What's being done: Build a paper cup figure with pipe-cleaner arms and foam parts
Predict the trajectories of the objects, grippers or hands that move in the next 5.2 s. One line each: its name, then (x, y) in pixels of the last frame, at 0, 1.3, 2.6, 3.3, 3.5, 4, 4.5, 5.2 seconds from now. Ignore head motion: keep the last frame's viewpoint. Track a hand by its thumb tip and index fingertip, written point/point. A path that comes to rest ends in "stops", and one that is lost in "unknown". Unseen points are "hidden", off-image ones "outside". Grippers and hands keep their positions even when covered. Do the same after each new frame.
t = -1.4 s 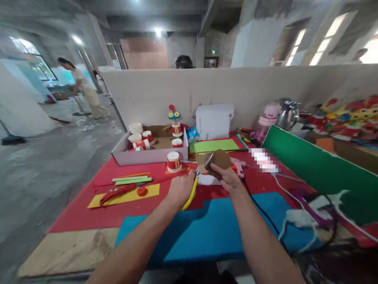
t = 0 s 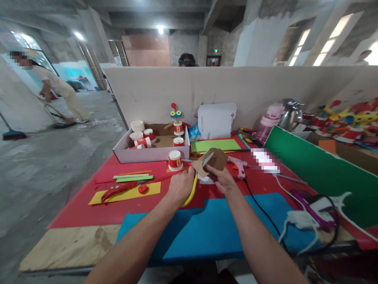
right hand: (205, 165)/(206, 158) (211, 161)/(212, 158) (210, 164)/(209, 160) (212, 163)/(212, 159) stops

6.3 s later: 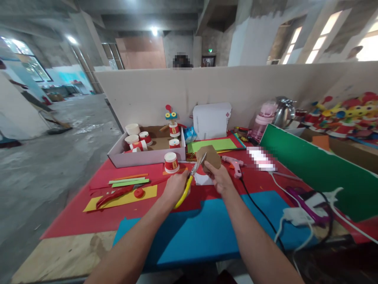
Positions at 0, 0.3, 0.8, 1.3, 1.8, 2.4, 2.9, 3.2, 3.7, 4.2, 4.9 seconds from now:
brown cardboard disc: (209, 159) (211, 159) (212, 160) (210, 164) (210, 164) (211, 165) (212, 166) (213, 166) (212, 165) (210, 168) (211, 168)
right hand: (205, 161)/(208, 158) (207, 161)/(209, 157) (208, 163)/(209, 159) (205, 168)/(204, 162) (204, 168)/(204, 163) (205, 168)/(204, 162) (207, 170)/(206, 164) (208, 170)/(206, 164) (210, 162)/(207, 157) (206, 166)/(204, 164) (209, 167)/(205, 164)

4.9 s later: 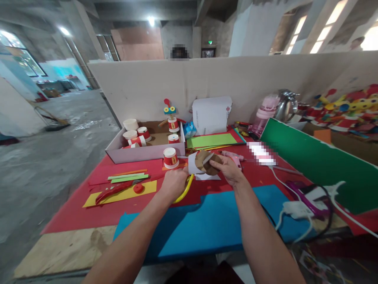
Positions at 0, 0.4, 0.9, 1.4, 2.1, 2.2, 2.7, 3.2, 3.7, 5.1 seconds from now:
scissors with yellow and red handles: (191, 177) (191, 178) (189, 176) (185, 171) (185, 166) (182, 162) (182, 159) (194, 166) stops
brown cardboard disc: (211, 163) (214, 164) (213, 160) (216, 155) (218, 158) (217, 159) (216, 159) (212, 163) stops
curved white and brown cardboard scrap: hidden hidden (188, 160) (187, 156) (188, 148) (187, 147) (186, 183) stops
left hand: (184, 176)/(185, 174) (186, 178)/(185, 178) (191, 174)/(191, 177) (197, 176)/(196, 170) (194, 181)/(204, 170) (193, 170)/(197, 164) (187, 164)/(188, 159) (189, 171)/(192, 162) (189, 172)/(191, 165) (189, 172)/(190, 170)
right hand: (209, 162)/(205, 159) (210, 163)/(207, 160) (212, 157)/(211, 153) (213, 152)/(218, 149) (218, 152)/(223, 151) (217, 152)/(222, 151) (216, 151)/(218, 150) (210, 156)/(212, 153) (208, 157)/(210, 154) (207, 157)/(209, 154)

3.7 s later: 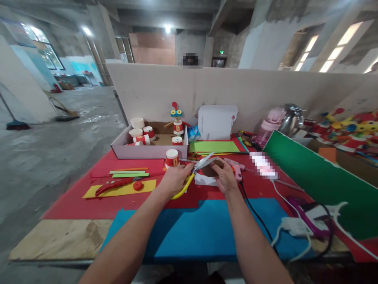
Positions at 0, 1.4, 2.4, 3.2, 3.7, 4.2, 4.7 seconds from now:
scissors with yellow and red handles: (194, 171) (194, 172) (185, 161) (186, 164) (193, 169) stops
left hand: (189, 175)/(192, 169) (189, 176)/(190, 173) (179, 169)/(181, 163) (180, 170)/(182, 164) (188, 174)/(190, 165) (191, 175)/(191, 169) (190, 176)/(190, 170)
right hand: (209, 162)/(212, 160) (208, 162)/(210, 160) (216, 159)/(219, 157) (216, 159)/(222, 160) (211, 161)/(214, 159) (211, 163)/(213, 161) (209, 164)/(213, 162)

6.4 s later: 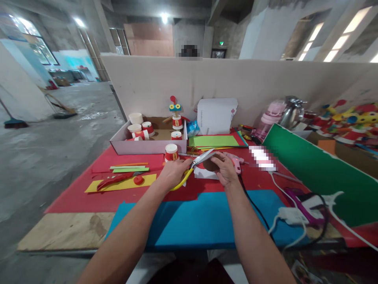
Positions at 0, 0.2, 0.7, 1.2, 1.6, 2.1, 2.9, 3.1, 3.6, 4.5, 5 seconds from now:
scissors with yellow and red handles: (193, 166) (193, 166) (193, 165) (194, 166) (184, 156) (187, 158) (193, 164) stops
brown cardboard disc: (211, 163) (211, 163) (212, 162) (213, 162) (214, 159) (198, 165) (211, 158) (213, 158) (211, 159) stops
left hand: (190, 169)/(190, 165) (190, 169)/(190, 164) (190, 170)/(189, 166) (190, 169)/(189, 167) (180, 162)/(182, 155) (196, 165)/(196, 158) (190, 167)/(191, 161) (191, 168)/(191, 162) (189, 168)/(191, 163) (190, 168)/(190, 165) (189, 167)/(189, 166)
right hand: (209, 157)/(212, 155) (210, 157)/(213, 155) (210, 157)/(213, 154) (211, 156)/(214, 155) (212, 155)/(215, 152) (196, 165)/(200, 159) (213, 153)/(215, 151) (212, 153)/(215, 151) (210, 155)/(213, 153) (208, 155)/(211, 154) (209, 154)/(210, 152)

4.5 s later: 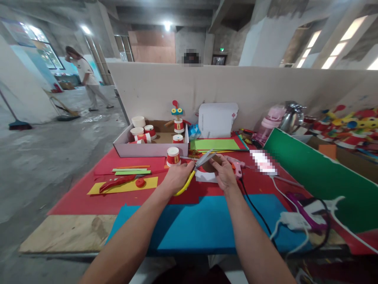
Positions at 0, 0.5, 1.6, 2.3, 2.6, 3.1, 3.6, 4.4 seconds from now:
scissors with yellow and red handles: (196, 168) (195, 168) (196, 169) (196, 169) (195, 169) (195, 170) (189, 164) (194, 169)

